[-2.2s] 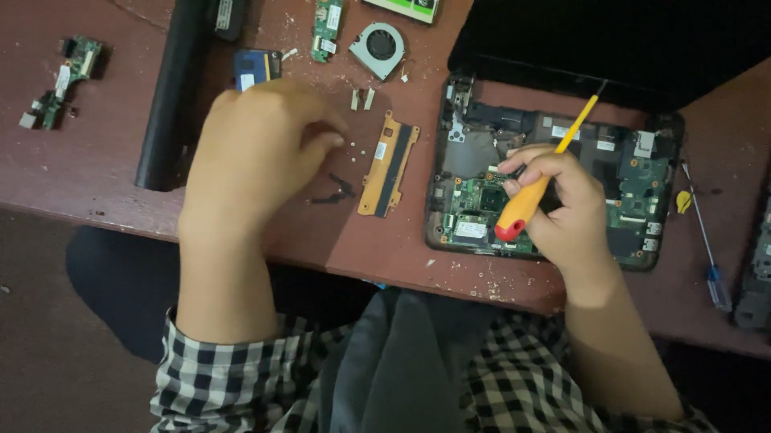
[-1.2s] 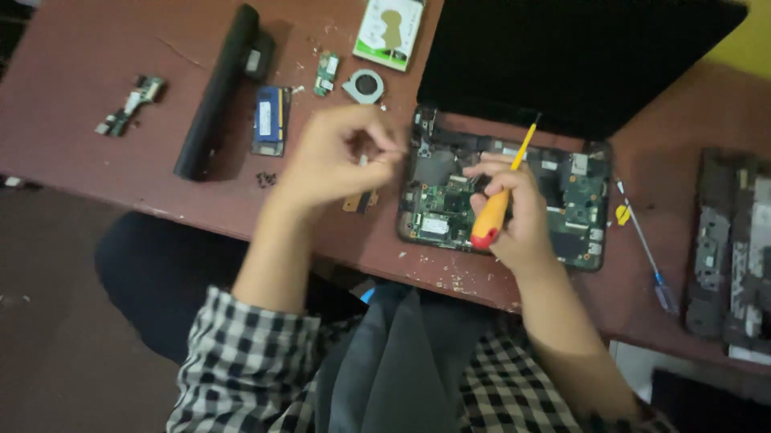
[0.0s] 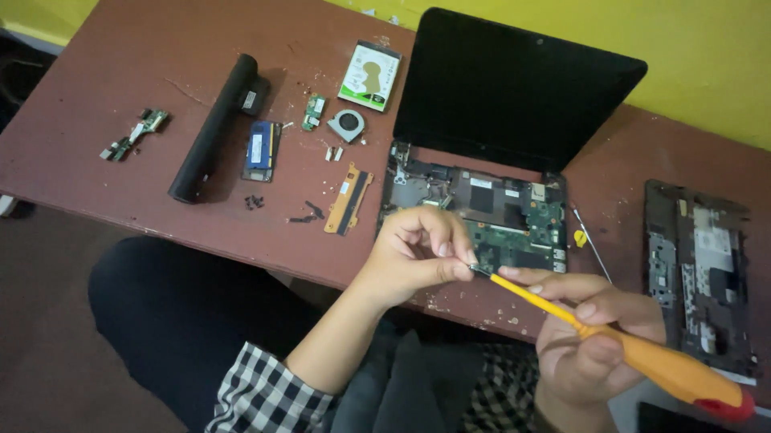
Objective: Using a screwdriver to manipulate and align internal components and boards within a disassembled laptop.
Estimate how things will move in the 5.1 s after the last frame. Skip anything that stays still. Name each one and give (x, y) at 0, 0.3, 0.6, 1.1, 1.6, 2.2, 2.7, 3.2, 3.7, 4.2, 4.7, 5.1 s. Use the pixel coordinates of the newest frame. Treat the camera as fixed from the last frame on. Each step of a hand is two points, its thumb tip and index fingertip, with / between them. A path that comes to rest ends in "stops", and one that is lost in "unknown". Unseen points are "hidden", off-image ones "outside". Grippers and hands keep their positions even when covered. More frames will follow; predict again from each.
yellow screwdriver with red cap: (608, 334) (556, 306) (529, 273) (526, 266) (521, 263) (520, 258) (502, 265) (548, 257) (494, 236) (448, 217) (439, 216) (422, 213)
tiny screw: (471, 266) (439, 249) (409, 232) (412, 231) (409, 225) (408, 223) (400, 215) hidden hidden hidden hidden hidden
left hand: (472, 270)/(439, 256) (437, 251)/(407, 240) (406, 235)/(378, 230) (408, 235)/(379, 229) (404, 229)/(377, 224) (406, 227)/(377, 222) (401, 218)/(374, 217) (418, 236)/(419, 230) (402, 243)/(395, 206) (398, 239)/(386, 189) stops
right hand: (611, 341)/(586, 307) (556, 306)/(544, 281) (531, 268)/(520, 252) (529, 262)/(517, 247) (524, 259)/(513, 242) (523, 253)/(512, 238) (486, 265)/(483, 252) (542, 258)/(536, 241) (478, 233)/(496, 218) (431, 220)/(450, 199) (424, 221)/(440, 203) (417, 222)/(421, 208)

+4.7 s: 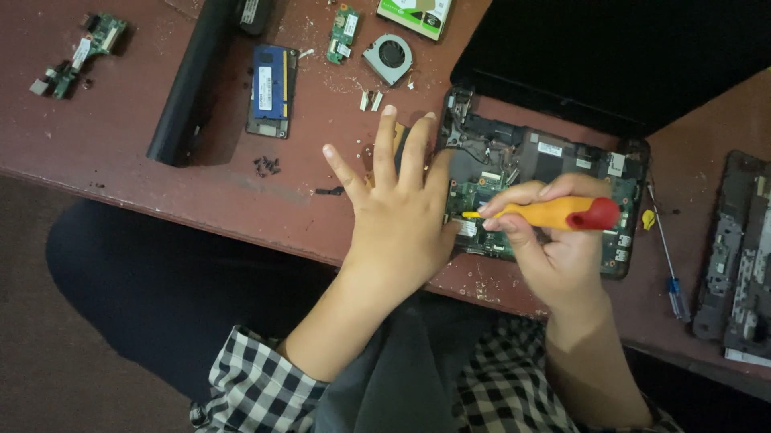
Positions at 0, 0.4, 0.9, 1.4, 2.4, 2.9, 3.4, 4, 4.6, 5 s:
yellow screwdriver with red cap: (532, 214) (515, 214) (517, 206) (522, 203) (522, 197) (523, 196) (518, 211) (522, 199) (518, 205) (520, 206)
right hand: (506, 216)/(538, 198) (505, 223)/(515, 207) (489, 213)/(515, 200) (508, 211)/(491, 200) (496, 204)/(513, 181) (488, 201)/(517, 178) (476, 214)/(523, 195) (501, 206)/(527, 170) (500, 223)/(508, 180) (480, 205)/(493, 191)

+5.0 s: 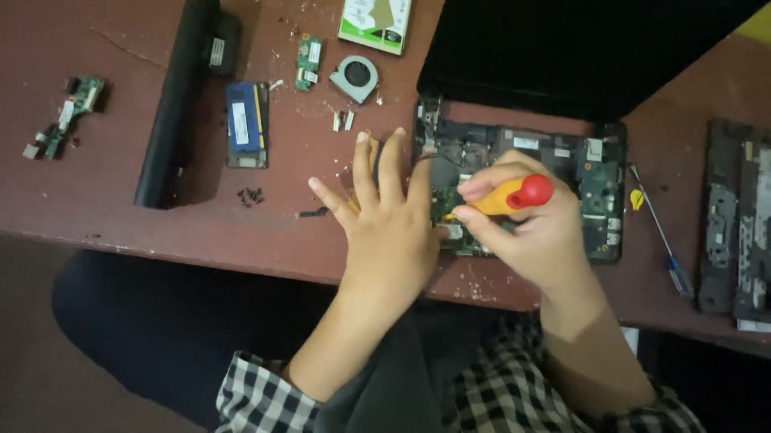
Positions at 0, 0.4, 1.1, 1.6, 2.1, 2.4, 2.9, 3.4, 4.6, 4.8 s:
yellow screwdriver with red cap: (494, 202) (504, 204) (490, 204) (494, 198) (492, 205) (491, 206) (493, 213) (457, 230) (639, 281) (638, 279)
left hand: (435, 236)/(426, 160) (430, 201)/(436, 174) (437, 218)/(431, 167) (443, 232)/(431, 173) (440, 230)/(428, 167) (444, 237)/(427, 170) (448, 232)/(427, 168) (420, 237)/(428, 167) (362, 180)/(345, 159) (344, 193)/(343, 183)
right hand: (457, 205)/(465, 190) (481, 221)/(481, 182) (454, 207)/(481, 187) (460, 214)/(484, 184) (463, 219)/(466, 204) (464, 224)/(481, 194) (471, 223)/(466, 210) (428, 240)/(461, 226) (614, 278)/(618, 269) (615, 272)/(613, 268)

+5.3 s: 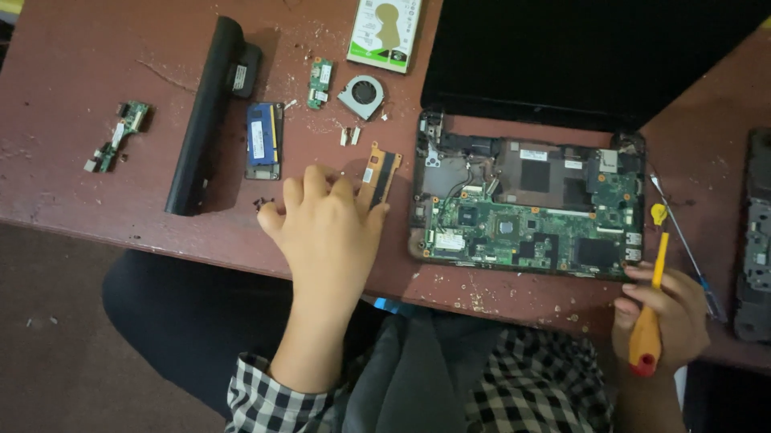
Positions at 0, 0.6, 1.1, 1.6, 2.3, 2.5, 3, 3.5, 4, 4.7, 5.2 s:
yellow screwdriver with red cap: (651, 306) (650, 311) (647, 309) (641, 319) (592, 229) (585, 227) (569, 240) (639, 257) (666, 273) (612, 261) (627, 250)
copper heatsink plate with black stripe: (377, 184) (395, 194) (462, 261) (530, 277) (496, 227) (493, 224) (492, 224) (581, 217) (552, 250) (530, 239) (539, 224)
left hand: (379, 208)/(346, 200) (378, 212)/(379, 195) (424, 233)/(409, 269) (506, 284)/(500, 264) (452, 234)/(445, 217) (453, 233)/(446, 216) (454, 237)/(446, 219) (521, 270)/(494, 220) (496, 262)/(498, 267) (479, 232)/(489, 206) (475, 226)/(463, 199)
right hand: (625, 299)/(627, 291) (622, 298)/(627, 290) (620, 297)/(625, 290) (556, 320)/(612, 314) (531, 232)/(576, 226) (524, 233)/(562, 232) (516, 250)/(553, 241) (575, 254)/(626, 245) (602, 259)/(643, 257) (542, 264)/(587, 263) (551, 251)/(607, 250)

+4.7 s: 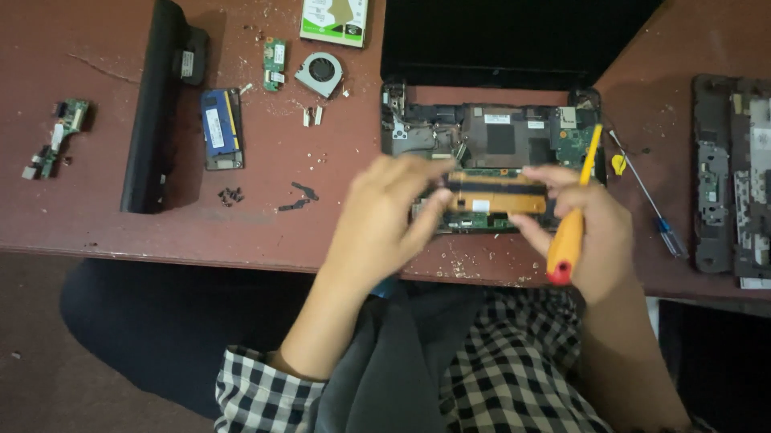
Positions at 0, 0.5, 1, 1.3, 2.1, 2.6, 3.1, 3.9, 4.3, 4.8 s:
yellow screwdriver with red cap: (576, 207) (588, 194) (589, 228) (569, 235) (564, 315) (624, 204) (569, 197) (538, 186) (527, 188) (527, 188)
copper heatsink plate with black stripe: (496, 192) (504, 180) (498, 200) (484, 231) (504, 229) (523, 196) (485, 195) (465, 182) stops
left hand: (446, 191)/(454, 166) (442, 187)/(428, 162) (475, 211)/(466, 216) (469, 223)/(468, 222) (479, 234)/(487, 200) (471, 221)/(472, 180) (448, 209)/(463, 179) (411, 189)/(413, 173) (413, 189)/(415, 174) (419, 180)/(417, 168)
right hand: (512, 220)/(553, 212) (519, 206)/(570, 196) (501, 238)/(569, 223) (495, 252)/(548, 232) (502, 288)/(524, 317) (567, 196)/(620, 191) (504, 212)/(553, 193) (488, 194)/(523, 193) (479, 200)/(512, 193) (484, 195)/(513, 195)

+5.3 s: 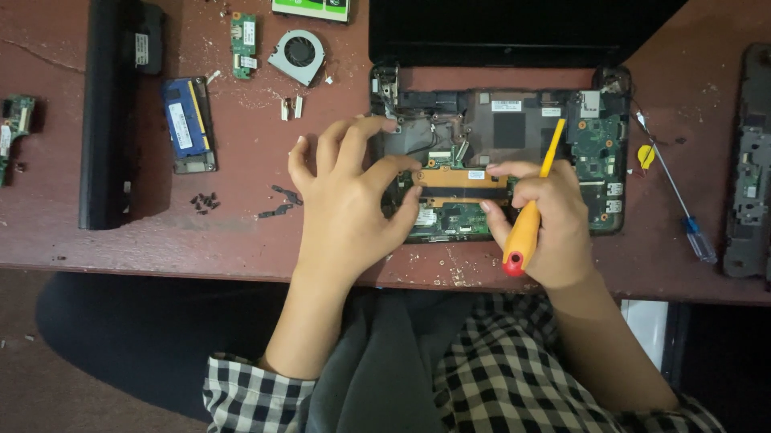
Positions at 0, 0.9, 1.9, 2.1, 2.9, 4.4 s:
yellow screwdriver with red cap: (536, 198) (570, 196) (551, 194) stops
right hand: (486, 201)/(518, 206) (518, 192)/(551, 196) (496, 199)/(534, 198) stops

